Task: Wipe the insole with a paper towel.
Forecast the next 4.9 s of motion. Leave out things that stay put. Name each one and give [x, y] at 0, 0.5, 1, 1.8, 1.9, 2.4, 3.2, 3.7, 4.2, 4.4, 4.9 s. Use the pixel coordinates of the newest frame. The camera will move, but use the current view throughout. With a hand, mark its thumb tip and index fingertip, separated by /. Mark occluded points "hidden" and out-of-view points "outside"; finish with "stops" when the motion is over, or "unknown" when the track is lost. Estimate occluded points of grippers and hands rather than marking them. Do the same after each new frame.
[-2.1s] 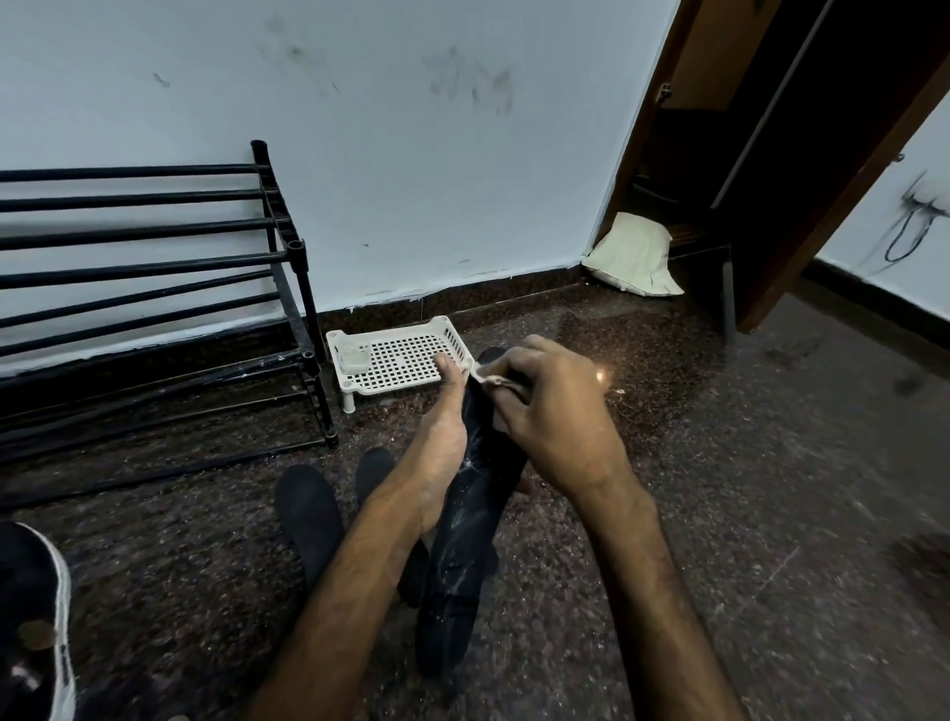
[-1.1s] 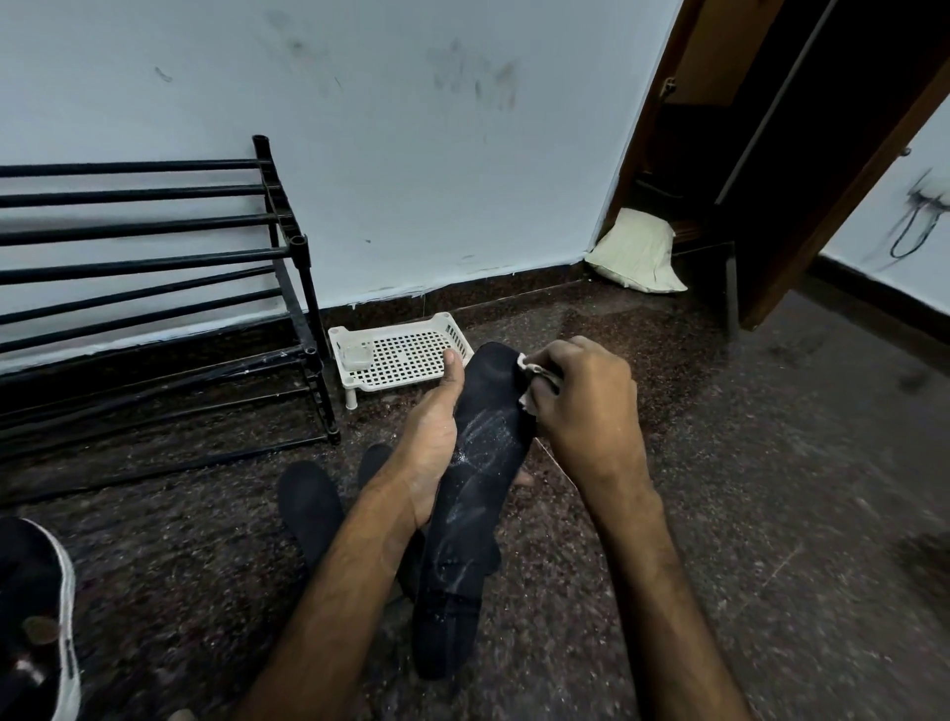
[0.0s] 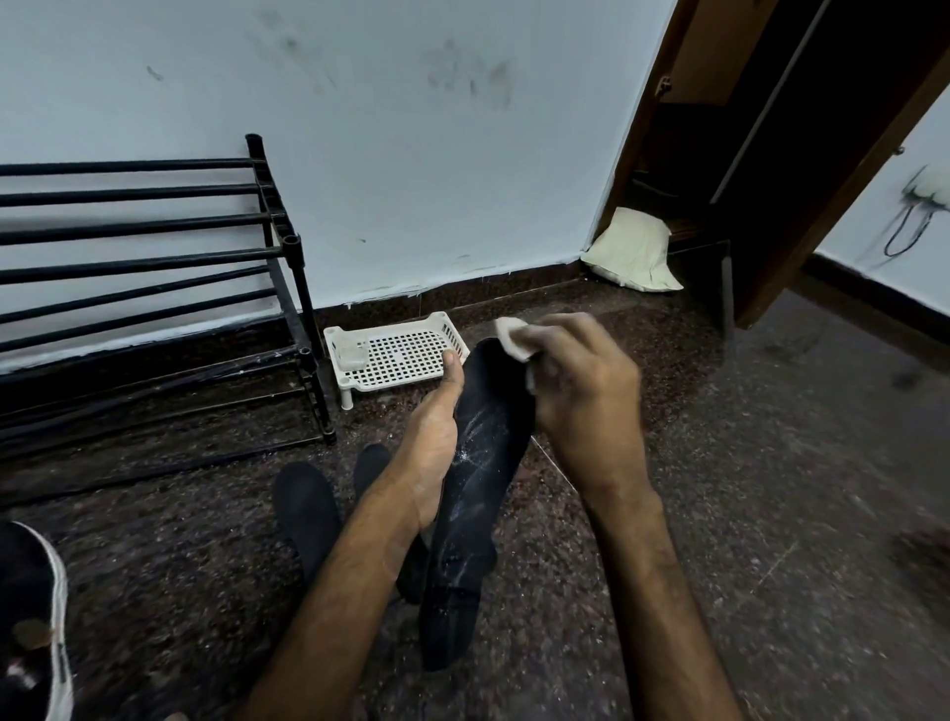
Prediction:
black insole: [475, 494] [467, 489] [477, 474] [489, 470] [489, 473] [483, 478] [489, 466] [499, 468] [489, 470] [492, 486] [490, 482]
white paper towel: [514, 337] [559, 371] [555, 339] [584, 317] [526, 333] [574, 345] [533, 390] [532, 360] [517, 394] [501, 374] [511, 378]
left hand: [459, 350]/[524, 381] [444, 349]/[523, 376] [452, 351]/[535, 382] [485, 356]/[559, 398] [486, 354]/[560, 397] [473, 351]/[551, 391] [471, 348]/[529, 382] [488, 352]/[548, 385] [470, 353]/[540, 398] [483, 357]/[554, 399] [458, 356]/[545, 392]
right hand: [532, 353]/[525, 330] [569, 371]/[567, 355] [542, 347]/[546, 334] [604, 332]/[597, 301] [548, 343]/[539, 316] [570, 338]/[576, 330] [554, 391]/[533, 382] [535, 371]/[528, 355] [529, 394]/[514, 385] [506, 376]/[496, 365] [521, 387]/[509, 373]

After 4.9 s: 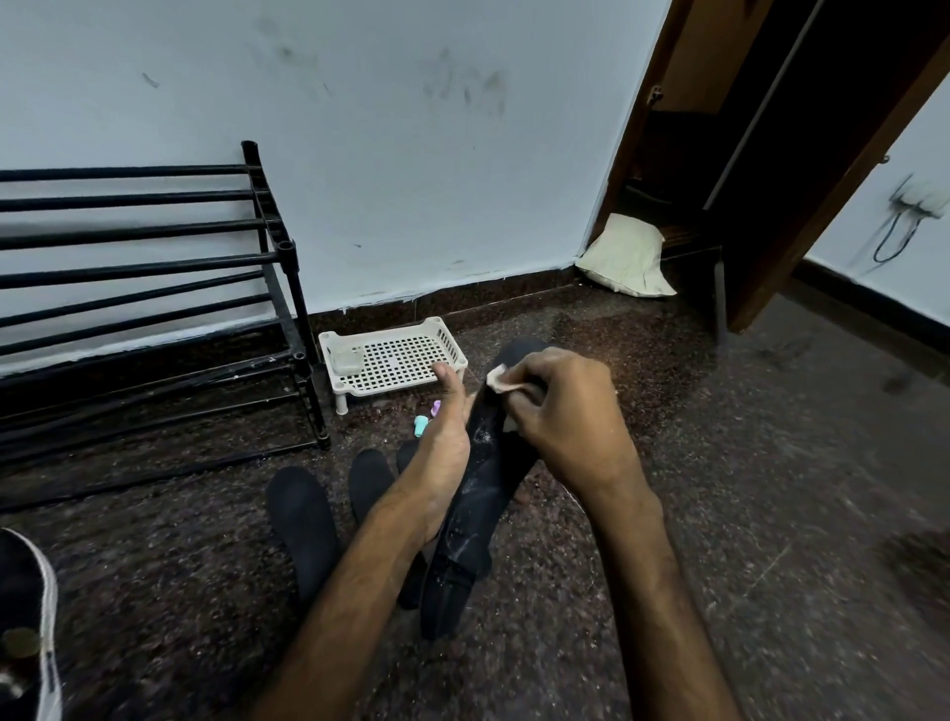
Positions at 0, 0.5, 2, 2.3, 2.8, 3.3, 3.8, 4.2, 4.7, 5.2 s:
black insole: [482, 486] [476, 484] [504, 486] [512, 488] [491, 473] [484, 480] [497, 480] [500, 487] [488, 478] [486, 462]
white paper towel: [503, 382] [502, 397] [521, 356] [546, 355] [487, 395] [541, 354] [538, 343] [518, 349] [504, 385] [518, 386]
left hand: [450, 360]/[537, 396] [447, 360]/[526, 397] [482, 379]/[520, 394] [485, 382]/[519, 391] [468, 372]/[507, 382] [471, 376]/[511, 384] [478, 379]/[525, 389] [485, 383]/[527, 391] [469, 377]/[508, 383] [458, 365]/[497, 371]
right hand: [513, 391]/[502, 377] [515, 399]/[499, 393] [527, 370]/[519, 354] [558, 363]/[546, 344] [501, 396]/[485, 382] [552, 365]/[541, 344] [553, 349]/[542, 329] [538, 353]/[521, 333] [517, 384]/[502, 370] [537, 387]/[514, 373]

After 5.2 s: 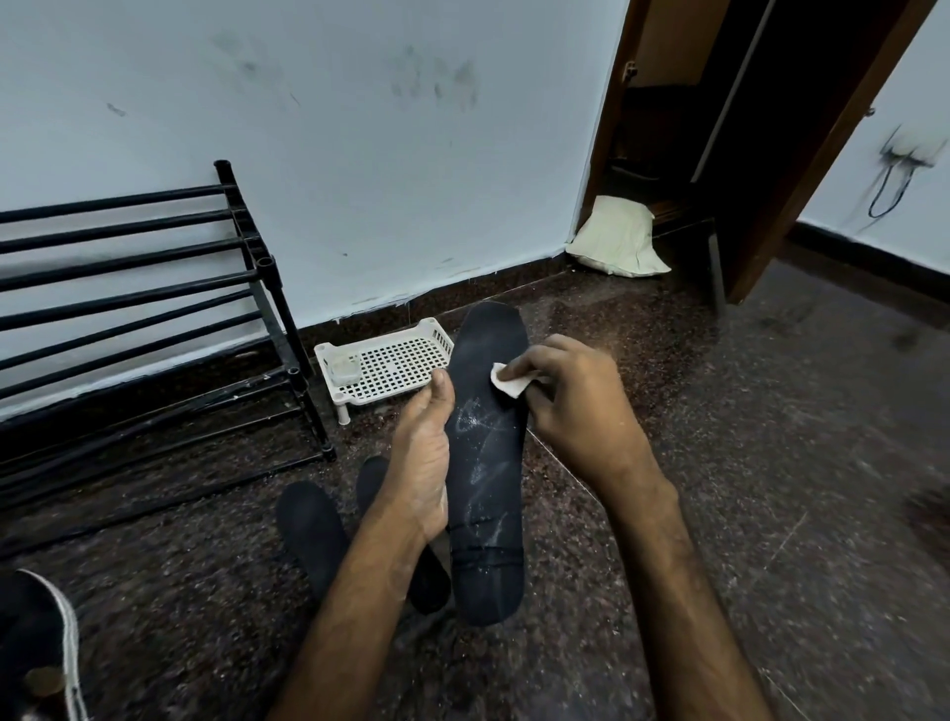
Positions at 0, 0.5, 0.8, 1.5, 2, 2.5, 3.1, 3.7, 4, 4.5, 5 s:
black insole: [484, 461] [508, 467] [499, 474] [482, 465] [450, 446] [462, 441] [470, 424] [471, 436] [471, 444] [483, 441] [463, 450]
white paper towel: [509, 381] [533, 345] [516, 363] [498, 376] [523, 371] [533, 363] [493, 387] [475, 405] [465, 407] [499, 388] [452, 408]
left hand: [446, 366]/[487, 368] [473, 375]/[509, 374] [466, 375]/[505, 376] [444, 371]/[486, 375] [411, 362]/[452, 358] [416, 371]/[501, 387] [412, 360]/[485, 373] [429, 368]/[509, 385] [426, 368]/[506, 383] [437, 370]/[506, 388] [418, 370]/[493, 386]
right hand: [528, 380]/[504, 368] [541, 355]/[532, 336] [529, 371]/[513, 351] [515, 379]/[495, 364] [512, 357]/[511, 352] [524, 363]/[525, 348] [508, 391]/[494, 377] [481, 406]/[470, 395] [473, 412]/[456, 401] [505, 388]/[497, 376] [463, 406]/[443, 396]

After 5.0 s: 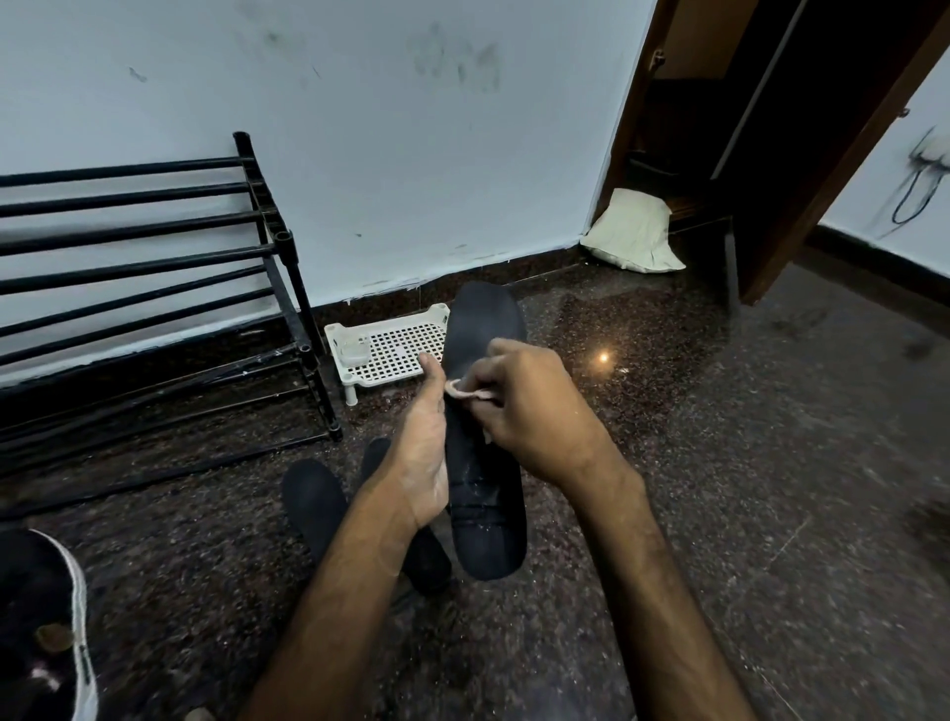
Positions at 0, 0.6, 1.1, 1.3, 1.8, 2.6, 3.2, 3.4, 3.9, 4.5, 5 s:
black insole: [475, 434] [495, 426] [482, 435] [494, 414] [504, 426] [475, 426] [480, 427] [487, 422] [488, 412] [492, 427] [498, 434]
white paper towel: [466, 391] [508, 368] [468, 373] [549, 352] [557, 382] [569, 371] [565, 363] [512, 353] [486, 370] [507, 380] [499, 359]
left hand: [433, 351]/[507, 372] [452, 357]/[515, 371] [447, 364]/[501, 367] [436, 354]/[511, 357] [515, 376]/[529, 370] [456, 352]/[492, 378] [445, 350]/[494, 380] [449, 353]/[503, 370] [445, 348]/[498, 354] [450, 359]/[506, 367] [462, 361]/[513, 364]
right hand: [478, 389]/[458, 378] [524, 364]/[511, 353] [463, 380]/[454, 366] [535, 344]/[545, 330] [528, 344]/[579, 378] [588, 350]/[581, 357] [560, 339]/[561, 335] [518, 366]/[508, 339] [501, 381]/[485, 364] [523, 379]/[512, 371] [522, 366]/[509, 354]

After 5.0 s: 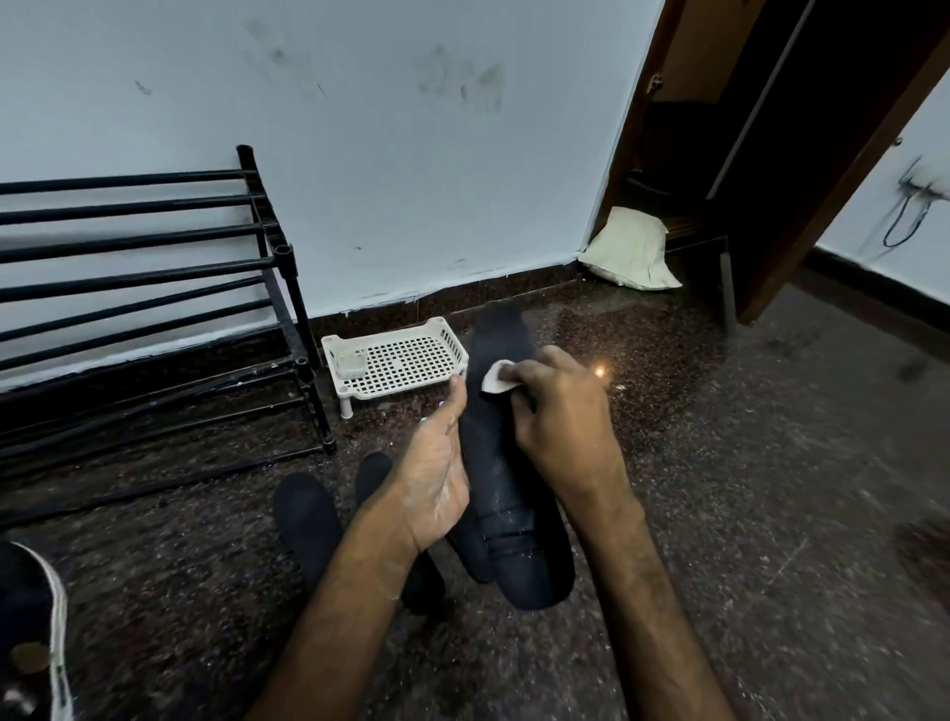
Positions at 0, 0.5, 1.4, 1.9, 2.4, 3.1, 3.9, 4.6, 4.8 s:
black insole: [496, 453] [480, 455] [486, 477] [482, 483] [478, 485] [462, 461] [481, 455] [458, 445] [473, 448]
white paper towel: [497, 378] [468, 403] [507, 400] [534, 368] [492, 392] [543, 408] [545, 342] [443, 389] [501, 374]
left hand: [460, 379]/[511, 383] [448, 379]/[504, 394] [474, 395]/[505, 401] [476, 396]/[504, 394] [468, 392]/[498, 397] [450, 390]/[479, 388] [462, 398]/[530, 431] [422, 369]/[498, 386] [430, 377]/[509, 407]
right hand: [521, 385]/[508, 373] [478, 415]/[467, 404] [523, 399]/[503, 385] [547, 379]/[536, 359] [511, 404]/[493, 388] [545, 376]/[532, 387] [550, 355]/[553, 335] [446, 401]/[438, 379] [509, 386]/[500, 365]

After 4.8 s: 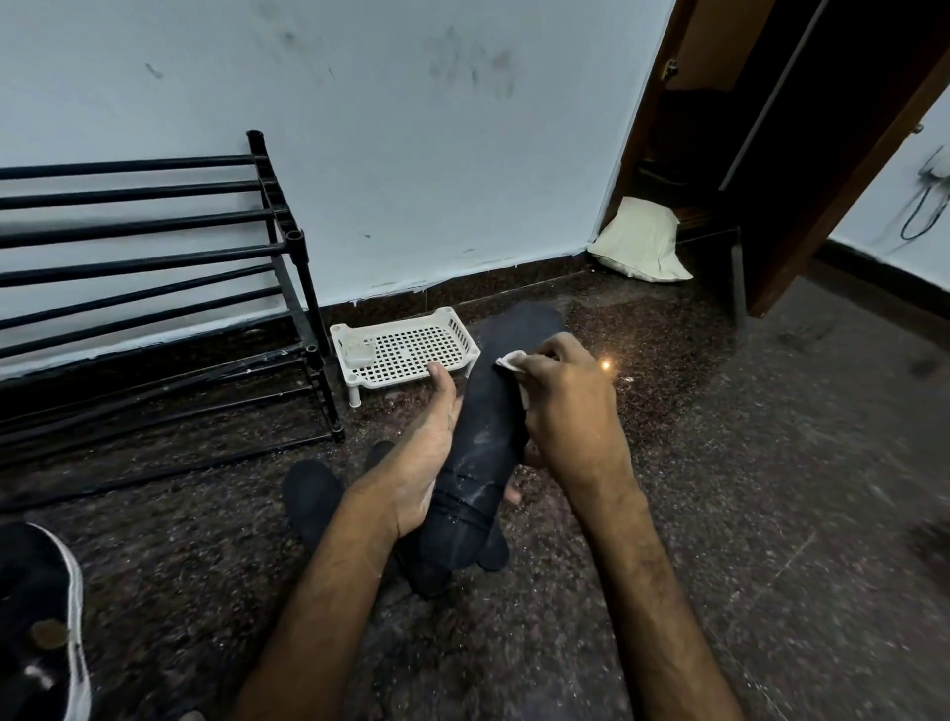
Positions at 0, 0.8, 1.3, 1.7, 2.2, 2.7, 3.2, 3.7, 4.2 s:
black insole: [484, 436] [474, 404] [475, 399] [482, 406] [482, 396] [493, 409] [504, 420] stops
white paper towel: [512, 361] [489, 388] [470, 391] [487, 403] [487, 424] [496, 395] [513, 360] [483, 391] [484, 378]
left hand: [442, 363]/[520, 395] [423, 360]/[488, 363] [438, 359]/[509, 372] [449, 360]/[518, 373] [443, 354]/[514, 365] [464, 368]/[526, 374] [480, 372]/[539, 386] [462, 370]/[533, 387] [455, 360]/[538, 382]
right hand: [521, 374]/[512, 353] [506, 393]/[494, 386] [476, 397]/[471, 390] [474, 394]/[471, 394] [482, 417]/[472, 415] [508, 397]/[498, 391] [521, 362]/[513, 352] [486, 400]/[477, 390] [496, 381]/[482, 369]

